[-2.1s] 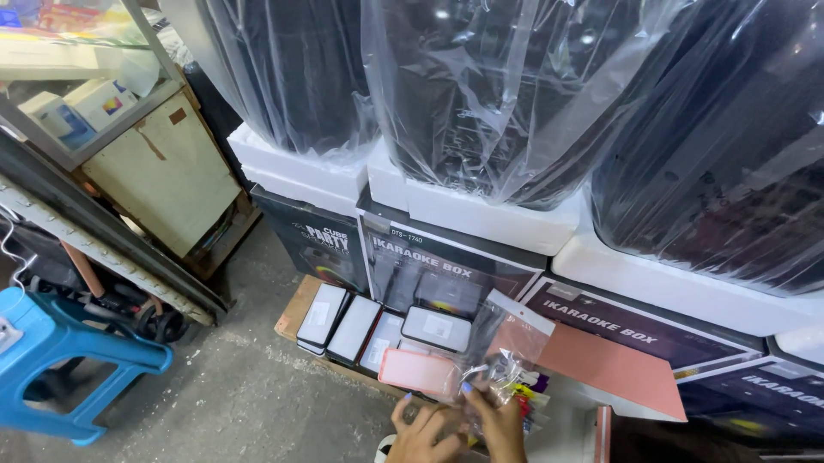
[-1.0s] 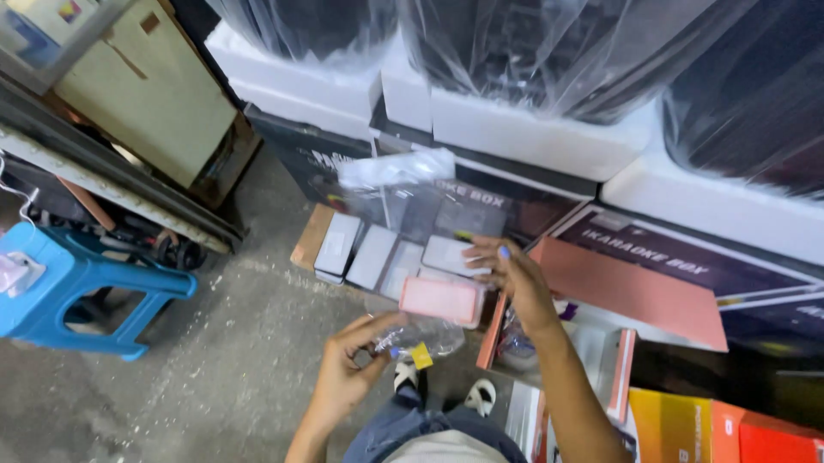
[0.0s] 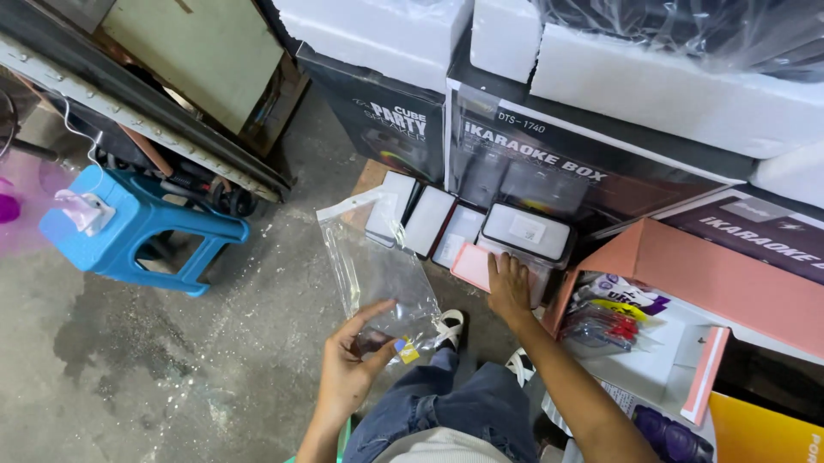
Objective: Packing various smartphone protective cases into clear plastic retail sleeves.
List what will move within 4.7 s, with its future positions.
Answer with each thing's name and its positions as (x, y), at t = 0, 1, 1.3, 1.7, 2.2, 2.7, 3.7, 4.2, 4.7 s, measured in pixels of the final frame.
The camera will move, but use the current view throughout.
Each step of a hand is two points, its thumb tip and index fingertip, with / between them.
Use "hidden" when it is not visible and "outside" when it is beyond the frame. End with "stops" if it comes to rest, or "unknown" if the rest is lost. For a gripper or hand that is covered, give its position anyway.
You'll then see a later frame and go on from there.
clear plastic sleeve with white header: (381, 273) (566, 262) (609, 301) (629, 302) (640, 321) (596, 319) (665, 342) (642, 329) (641, 289)
pink-rimmed phone case: (487, 270) outside outside (640, 442) (650, 448) (612, 387) (687, 390) (665, 351) (672, 313)
left hand: (398, 345)/(393, 302) (566, 359)/(570, 286) (597, 375)/(622, 300) (596, 378)/(608, 263) (583, 402)/(611, 298) (574, 392)/(587, 295) outside/(634, 310) (650, 367)/(656, 324) (633, 342)/(644, 317)
right hand: (490, 291)/(488, 252) outside outside (613, 451)/(645, 462) (617, 439)/(649, 434) outside/(643, 425) outside/(683, 412) (626, 442)/(661, 400) (662, 462)/(714, 408)

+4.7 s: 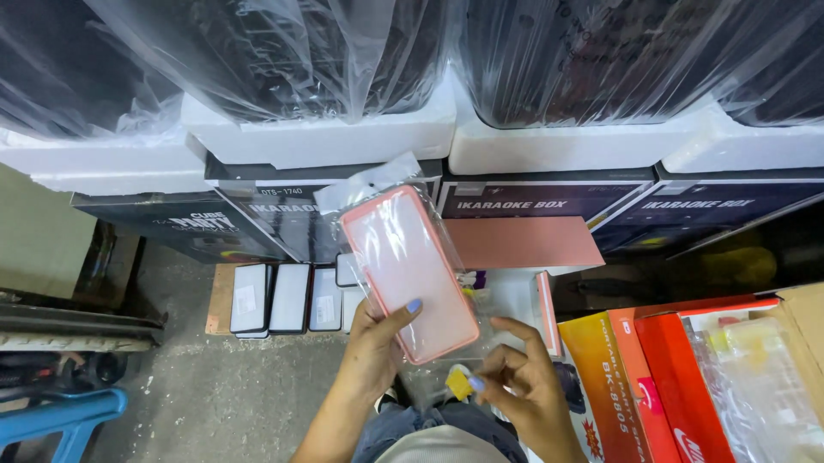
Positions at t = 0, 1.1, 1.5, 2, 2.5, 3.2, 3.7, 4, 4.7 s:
clear plastic sleeve with white header: (406, 268) (432, 286) (436, 285) (455, 273) (457, 271) (445, 270) (445, 273) (447, 276) (474, 345)
pink-rimmed phone case: (411, 274) (439, 295) (442, 293) (457, 280) (461, 281) (448, 282) (448, 286) (450, 288) (468, 353)
left hand: (414, 307)/(418, 286) (451, 357)/(455, 315) (448, 356)/(450, 315) (460, 411)/(399, 275) (440, 360)/(423, 366) (468, 356)/(382, 271) (458, 350)/(452, 312) (444, 333)/(447, 310) (437, 371)/(465, 377)
right hand: (477, 382)/(493, 323) (483, 347)/(487, 338) (482, 339)/(486, 328) (486, 332)/(497, 332) (496, 339)/(513, 342) (491, 341)/(550, 303) (474, 357)/(478, 344) (473, 353)/(474, 340) (538, 348)/(534, 261)

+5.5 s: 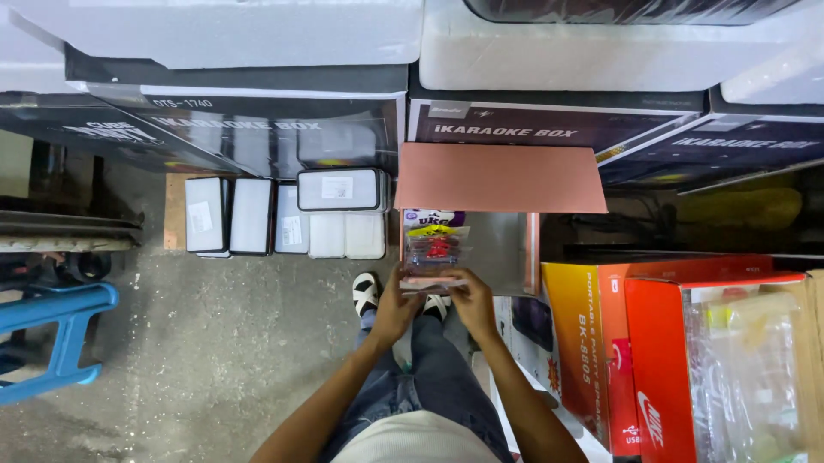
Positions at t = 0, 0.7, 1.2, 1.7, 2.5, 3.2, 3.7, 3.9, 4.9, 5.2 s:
clear plastic sleeve with green header: hidden hidden hidden (784, 400) (779, 405) outside (554, 301) (514, 251) (534, 250) (509, 249)
left hand: (422, 294)/(404, 261) (407, 283)/(397, 256) (407, 283)/(380, 248) (376, 267)/(369, 254) (402, 257)/(391, 224) (401, 247)/(401, 220) (455, 297)/(487, 233) (444, 320)/(463, 255) (415, 325)/(395, 270) (384, 309)/(380, 291)
right hand: (446, 286)/(445, 274) (439, 281)/(451, 255) (436, 282)/(451, 249) (563, 280)/(566, 266) (729, 382)/(778, 364) outside (574, 349)/(560, 339) (560, 335)/(634, 306) (531, 299)/(460, 258) (512, 291)/(443, 265)

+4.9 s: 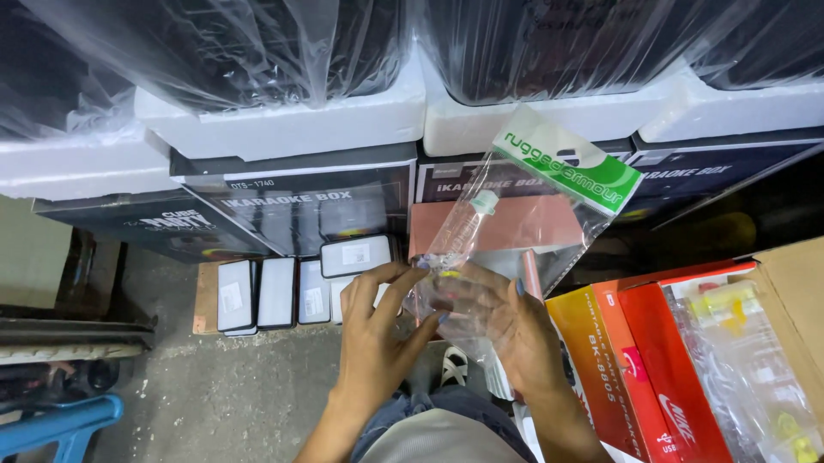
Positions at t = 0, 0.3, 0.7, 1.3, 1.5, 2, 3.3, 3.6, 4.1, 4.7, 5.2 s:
clear plastic sleeve with green header: (515, 244) (499, 250) (454, 263) (334, 293) (259, 311) (186, 340) (197, 271) (303, 238) (415, 202) (448, 198) (432, 217)
black-rimmed phone case with QR label: (355, 255) (355, 255) (355, 255) (355, 255) (355, 255) (355, 255) (412, 284) (508, 342) (544, 332) (549, 348) (523, 367)
left hand: (438, 317)/(420, 268) (412, 311)/(409, 293) (403, 366)/(402, 357) (357, 390)/(345, 343) (306, 392)/(279, 340) (248, 401)/(211, 356) (271, 337)/(229, 294) (362, 313)/(328, 262) (467, 290)/(441, 241) (489, 321)/(500, 256) (460, 370)/(480, 285)
right hand: (521, 284)/(465, 269) (507, 284)/(452, 278) (482, 272)/(439, 272) (368, 281)/(336, 303) (341, 286)/(330, 283) (362, 268)/(361, 224) (429, 264)/(438, 214) (522, 302)/(506, 298) (552, 335)/(562, 281) (552, 353)/(583, 262) (531, 386)/(531, 273)

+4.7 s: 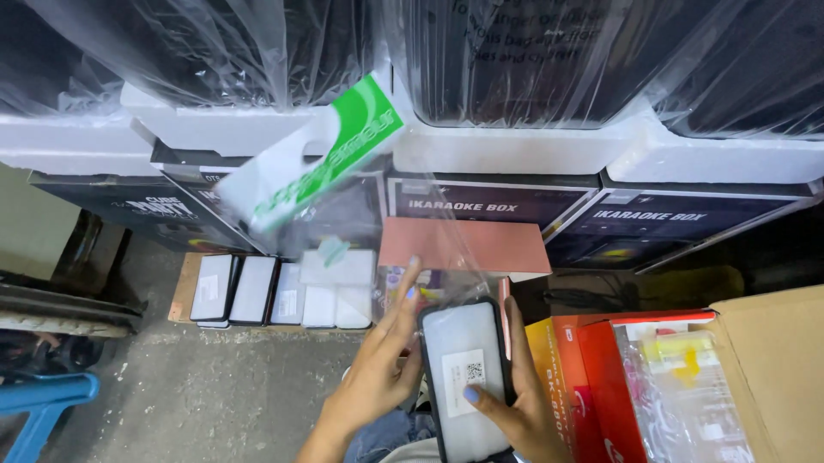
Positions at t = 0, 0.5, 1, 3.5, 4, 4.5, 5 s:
clear plastic sleeve with green header: (380, 225) (367, 241) (320, 232) (340, 259) (363, 253) (326, 256) (337, 266)
black-rimmed phone case with QR label: (469, 381) (450, 395) (397, 373) (357, 280) (377, 268) (345, 266) (354, 275)
left hand: (415, 347)/(415, 286) (379, 393)/(398, 311) (325, 381)/(341, 298) (300, 293)/(316, 270) (335, 297)/(351, 276) (309, 291)/(323, 262) (310, 278)/(328, 261)
right hand: (467, 386)/(513, 300) (445, 416)/(469, 305) (381, 383)/(430, 289) (415, 331)/(415, 319) (421, 302)/(417, 294) (406, 341)/(405, 324) (403, 396)/(393, 379)

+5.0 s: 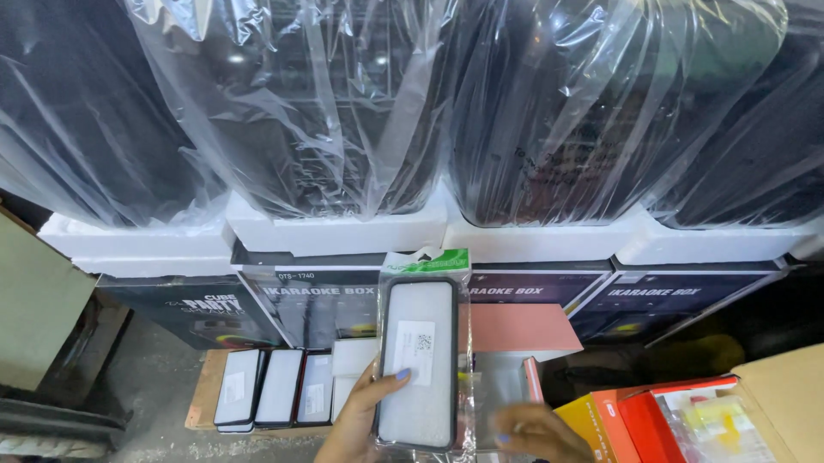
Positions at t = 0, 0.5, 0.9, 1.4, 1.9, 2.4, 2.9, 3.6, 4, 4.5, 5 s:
clear plastic sleeve with green header: (424, 354) (427, 344) (437, 342) (476, 370) (454, 354) (436, 336) (460, 344) (468, 350) (429, 393) (456, 432) (498, 412)
black-rimmed phone case with QR label: (420, 363) (425, 352) (442, 348) (479, 365) (455, 354) (441, 345) (462, 360) (465, 371) (430, 413) (450, 450) (493, 430)
left hand: (407, 366)/(409, 350) (392, 350)/(419, 338) (425, 364)/(409, 313) outside/(482, 385) (451, 419)/(446, 411) (413, 426)/(427, 380) (411, 433)/(426, 380) (452, 419)/(436, 361) outside/(402, 462) outside outside/(475, 446)
right hand: outside outside/(457, 456) (508, 434)/(507, 422) (543, 389)/(553, 381) (521, 408)/(527, 402) (507, 416)/(516, 419) (478, 443)/(519, 346) (472, 419)/(500, 358) (452, 449)/(468, 391) (559, 421)/(564, 380) outside/(511, 419)

